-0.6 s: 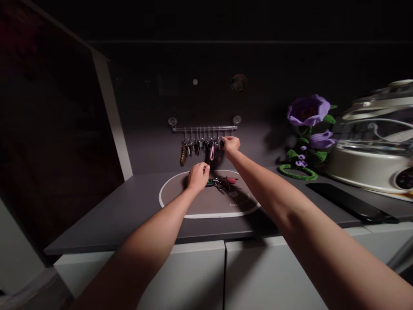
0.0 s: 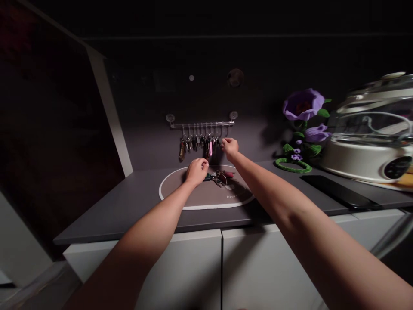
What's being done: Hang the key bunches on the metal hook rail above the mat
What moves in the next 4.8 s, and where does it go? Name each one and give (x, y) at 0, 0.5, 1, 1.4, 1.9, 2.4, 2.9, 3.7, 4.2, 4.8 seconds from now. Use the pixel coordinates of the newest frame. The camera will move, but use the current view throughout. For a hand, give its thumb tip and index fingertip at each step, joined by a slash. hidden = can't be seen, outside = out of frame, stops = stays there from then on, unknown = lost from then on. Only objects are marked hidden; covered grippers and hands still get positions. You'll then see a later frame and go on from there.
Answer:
key bunch with black and green strap: (212, 178) (212, 178) (212, 177) (213, 177) (212, 174) (204, 169) (204, 169) (205, 167) (206, 169) (204, 172)
key bunch with red tag: (228, 175) hidden hidden hidden hidden (215, 172) stops
left hand: (207, 164)/(209, 165) (211, 172)/(213, 171) (212, 180)/(213, 174) (211, 176)/(213, 173) (209, 167)/(210, 167) (204, 158)/(206, 160) (204, 157)/(206, 159) (203, 155)/(205, 161) (208, 156)/(209, 155) (207, 158)/(208, 159)

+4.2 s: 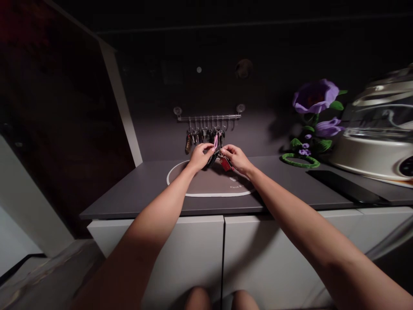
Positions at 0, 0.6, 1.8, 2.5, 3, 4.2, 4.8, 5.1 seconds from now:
key bunch with black and green strap: (212, 159) (210, 162) (219, 157) (230, 137) (228, 137) stops
left hand: (214, 149)/(215, 147) (212, 150)/(214, 152) (216, 145)/(216, 145) (215, 151)/(216, 155) (215, 153)/(217, 157) (219, 160)/(221, 161) (219, 164)/(221, 165) (219, 165)/(221, 166)
right hand: (221, 149)/(222, 152) (217, 157)/(217, 152) (222, 143)/(222, 145) (235, 122)/(235, 127) (234, 124)/(233, 127) (232, 142)/(231, 140) (228, 164)/(225, 164) (226, 165)/(223, 165)

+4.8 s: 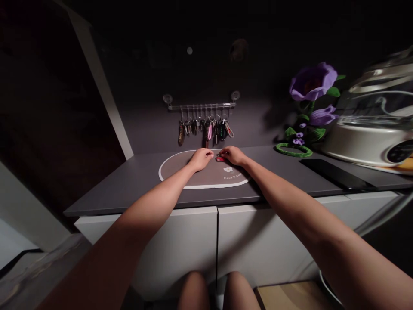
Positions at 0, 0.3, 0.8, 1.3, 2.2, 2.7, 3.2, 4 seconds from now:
key bunch with red tag: (219, 158) (219, 159) (216, 157) (215, 152) (231, 132) (236, 114) (236, 119) hidden
left hand: (213, 155)/(215, 156) (213, 156)/(216, 156) (213, 154)/(215, 156) (213, 147)/(214, 149) (214, 149)/(213, 150) (214, 151)/(214, 153) (214, 151)/(214, 152) (216, 150)/(198, 117)
right hand: (222, 155)/(219, 155) (221, 156)/(218, 156) (216, 153)/(217, 156) (215, 145)/(217, 147) (230, 129)/(232, 133) (236, 110)/(237, 112) (234, 116)/(235, 118) (223, 145)/(238, 118)

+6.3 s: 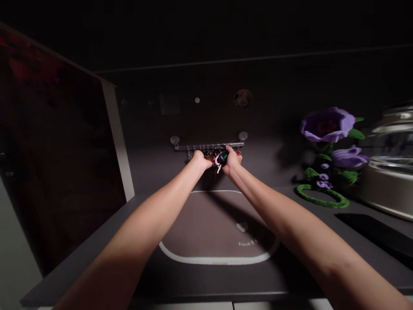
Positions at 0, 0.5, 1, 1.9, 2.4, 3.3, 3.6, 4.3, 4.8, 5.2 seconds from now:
key bunch with black and green strap: (223, 158) (218, 152) (227, 194) (231, 216) stops
key bunch with red tag: (239, 155) (231, 145) (227, 177) hidden hidden hidden (245, 207) stops
key bunch with pink loop: (217, 160) (212, 156) (210, 196) (204, 199) stops
key bunch with brown leather strap: (210, 160) (205, 151) (196, 212) (193, 217) stops
silver keys on large ring: hidden hidden (200, 194) (182, 217) (181, 219) (180, 222) stops
left hand: (203, 150)/(211, 144) (195, 143)/(205, 138) (197, 173)/(198, 175) (179, 226)/(193, 207) (184, 178)/(184, 209) (195, 190)/(192, 196) (182, 194)/(183, 196) (183, 203)/(185, 206) (182, 201)/(185, 203) (184, 200)/(187, 203)
right hand: (227, 145)/(232, 149) (219, 139)/(223, 143) (218, 181)/(221, 176) (245, 206)/(237, 198) (231, 177)/(237, 208) (211, 188)/(213, 204) (197, 192)/(198, 194) (193, 207)/(193, 207) (196, 200)/(197, 202) (199, 195)/(199, 197)

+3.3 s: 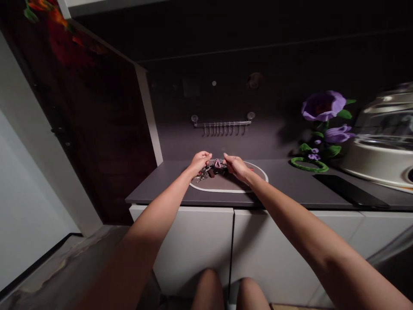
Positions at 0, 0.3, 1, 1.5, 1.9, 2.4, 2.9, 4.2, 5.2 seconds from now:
silver key bunch: hidden hidden hidden hidden (210, 164) (210, 162) (207, 159) (209, 157) (204, 136)
left hand: (213, 153)/(210, 158) (203, 158)/(203, 160) (203, 164)/(204, 167) (202, 163)/(204, 165) (204, 162)/(205, 165) (204, 162)/(205, 163) (201, 156)/(201, 157) (201, 156)/(203, 159) (196, 156)/(199, 158)
right hand: (225, 152)/(225, 163) (214, 156)/(214, 158) (210, 168)/(209, 168) (212, 162)/(213, 164) (214, 159)/(214, 161) (216, 155)/(216, 156) (213, 158)/(213, 159) (210, 151)/(213, 153) (207, 129)/(206, 133)

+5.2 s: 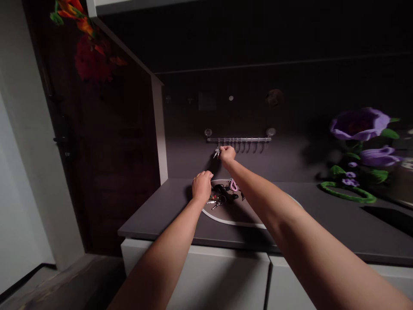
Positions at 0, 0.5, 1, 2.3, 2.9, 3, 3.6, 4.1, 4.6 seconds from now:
key bunch with black fob: hidden hidden hidden (216, 190) (216, 190) (214, 187) (222, 183) stops
left hand: (210, 175)/(212, 178) (210, 176)/(212, 178) (210, 176)/(213, 178) (209, 190)/(209, 191) (208, 185)/(208, 187) (208, 184)/(208, 185) (216, 178)/(217, 180) (216, 178)/(218, 180) (215, 180)/(218, 185)
right hand: (220, 145)/(219, 149) (221, 151)/(220, 153) (223, 161)/(221, 162) (223, 186)/(222, 188) (224, 186)/(222, 188) (223, 186)/(223, 188) (221, 182)/(220, 181) (223, 180)/(221, 180) (225, 177)/(223, 177)

